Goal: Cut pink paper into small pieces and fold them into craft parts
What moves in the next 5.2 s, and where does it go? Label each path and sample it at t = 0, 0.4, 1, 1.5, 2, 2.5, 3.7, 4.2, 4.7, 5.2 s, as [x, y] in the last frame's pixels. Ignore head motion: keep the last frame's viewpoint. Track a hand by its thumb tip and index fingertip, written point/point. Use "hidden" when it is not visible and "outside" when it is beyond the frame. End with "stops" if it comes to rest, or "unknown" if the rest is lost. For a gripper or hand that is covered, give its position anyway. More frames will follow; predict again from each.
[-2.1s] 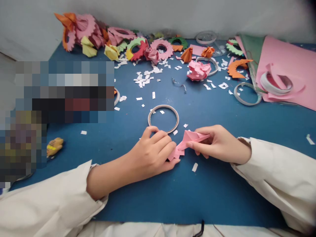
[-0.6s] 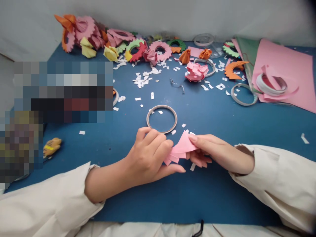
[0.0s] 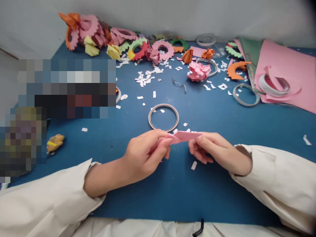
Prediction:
pink folded paper arc: [182, 137] [182, 155] [176, 157] [178, 155] [180, 155] [181, 153] [179, 152] [176, 147] [178, 150] [175, 149]
left hand: [170, 141]/[176, 143] [182, 147]/[182, 160] [182, 147]/[184, 157] [184, 148]/[185, 157] [184, 148]/[187, 156] [183, 146]/[185, 153] [182, 144]/[184, 154] [185, 143]/[185, 148] [182, 142]/[184, 152] [184, 149]/[184, 150]
right hand: [191, 137]/[192, 156] [185, 152]/[190, 165] [192, 155]/[185, 151] [188, 155]/[193, 157] [185, 159]/[191, 159] [192, 149]/[199, 158] [188, 147]/[190, 145] [187, 150]/[185, 143] [184, 150]/[189, 151] [183, 151]/[189, 151]

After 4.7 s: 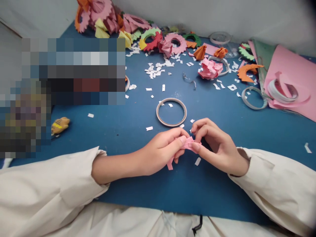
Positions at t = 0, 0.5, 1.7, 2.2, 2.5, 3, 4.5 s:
left hand: [191, 136]/[191, 147] [192, 144]/[191, 145] [188, 135]/[189, 143] [189, 138]/[192, 147] [190, 139]/[191, 149] [188, 138]/[188, 150] [192, 143]/[191, 138]
right hand: [191, 145]/[197, 147] [191, 145]/[197, 146] [193, 144]/[194, 153] [193, 143]/[195, 151] [190, 148]/[196, 154] [194, 154]/[190, 158] [191, 146]/[194, 157]

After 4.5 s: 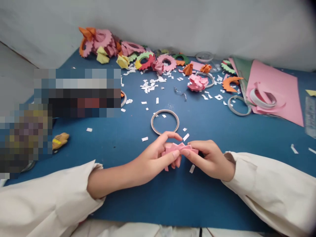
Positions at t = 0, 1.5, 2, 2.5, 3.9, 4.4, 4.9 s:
pink folded paper arc: [180, 149] [152, 116] [134, 110] stops
thin beige tape ring: [165, 122] [165, 121] [151, 109] [147, 109] stops
pink paper sheet: [276, 91] [276, 91] hidden hidden hidden hidden [264, 113]
left hand: [182, 150]/[183, 146] [169, 144]/[176, 133] [161, 131]/[162, 118] [160, 131]/[162, 118] [170, 147]/[171, 126] [203, 183]/[218, 178] [206, 124]/[204, 108]

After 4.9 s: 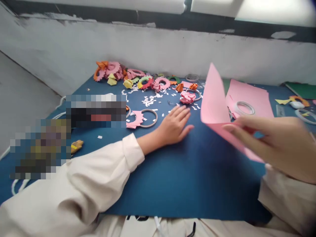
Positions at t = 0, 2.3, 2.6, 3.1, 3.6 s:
pink paper sheet: [222, 115] [193, 153] [194, 153] [192, 153] [194, 155]
clear plastic ruler: [280, 112] [228, 96] [231, 101] [193, 121] [187, 122]
left hand: [193, 128]/[192, 116] [173, 149]/[176, 134] [176, 157]/[177, 139] [142, 147]/[151, 140] [158, 154]/[173, 135]
right hand: [218, 129]/[231, 140] [224, 112]/[222, 103] [218, 111]/[203, 115] [201, 116]/[198, 115] [201, 117]/[197, 115]

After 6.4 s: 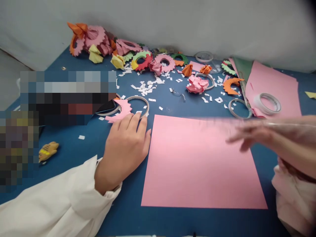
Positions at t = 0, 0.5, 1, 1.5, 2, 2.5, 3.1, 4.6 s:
pink paper sheet: [201, 161] [201, 161] [201, 161] [203, 163] [202, 135] [196, 127] stops
clear plastic ruler: [252, 125] [193, 122] [183, 148] [182, 181] [182, 151] [183, 149] [185, 156] [186, 162]
left hand: [151, 133]/[147, 116] [156, 134]/[160, 124] [162, 163]/[155, 150] [162, 205]/[171, 187] [155, 166]/[165, 155] [158, 172]/[166, 160] [156, 175]/[160, 168] [154, 186]/[160, 171]
right hand: [241, 128]/[235, 129] [207, 124]/[211, 113] [201, 154]/[199, 149] [211, 211]/[197, 185] [211, 170]/[203, 158] [206, 164]/[199, 152] [226, 177]/[205, 162] [224, 189]/[205, 171]

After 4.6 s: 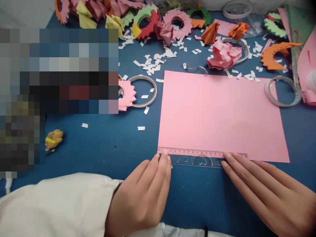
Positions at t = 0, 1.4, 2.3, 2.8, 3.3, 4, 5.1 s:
twisted metal wire tool: [197, 68] [197, 68] [195, 70] [185, 116] [193, 113] [207, 126] [195, 127]
left hand: [164, 184]/[170, 167] [171, 176]/[177, 164] [182, 183]/[178, 164] [181, 182]/[177, 163] [179, 181]/[177, 163] [177, 179]/[176, 163] [175, 177]/[177, 163]
right hand: [248, 194]/[224, 170] [247, 170]/[234, 157] [206, 69]/[202, 71] [182, 136]/[189, 139] [186, 132]/[190, 137] [193, 123]/[209, 148] [182, 141]/[181, 147]

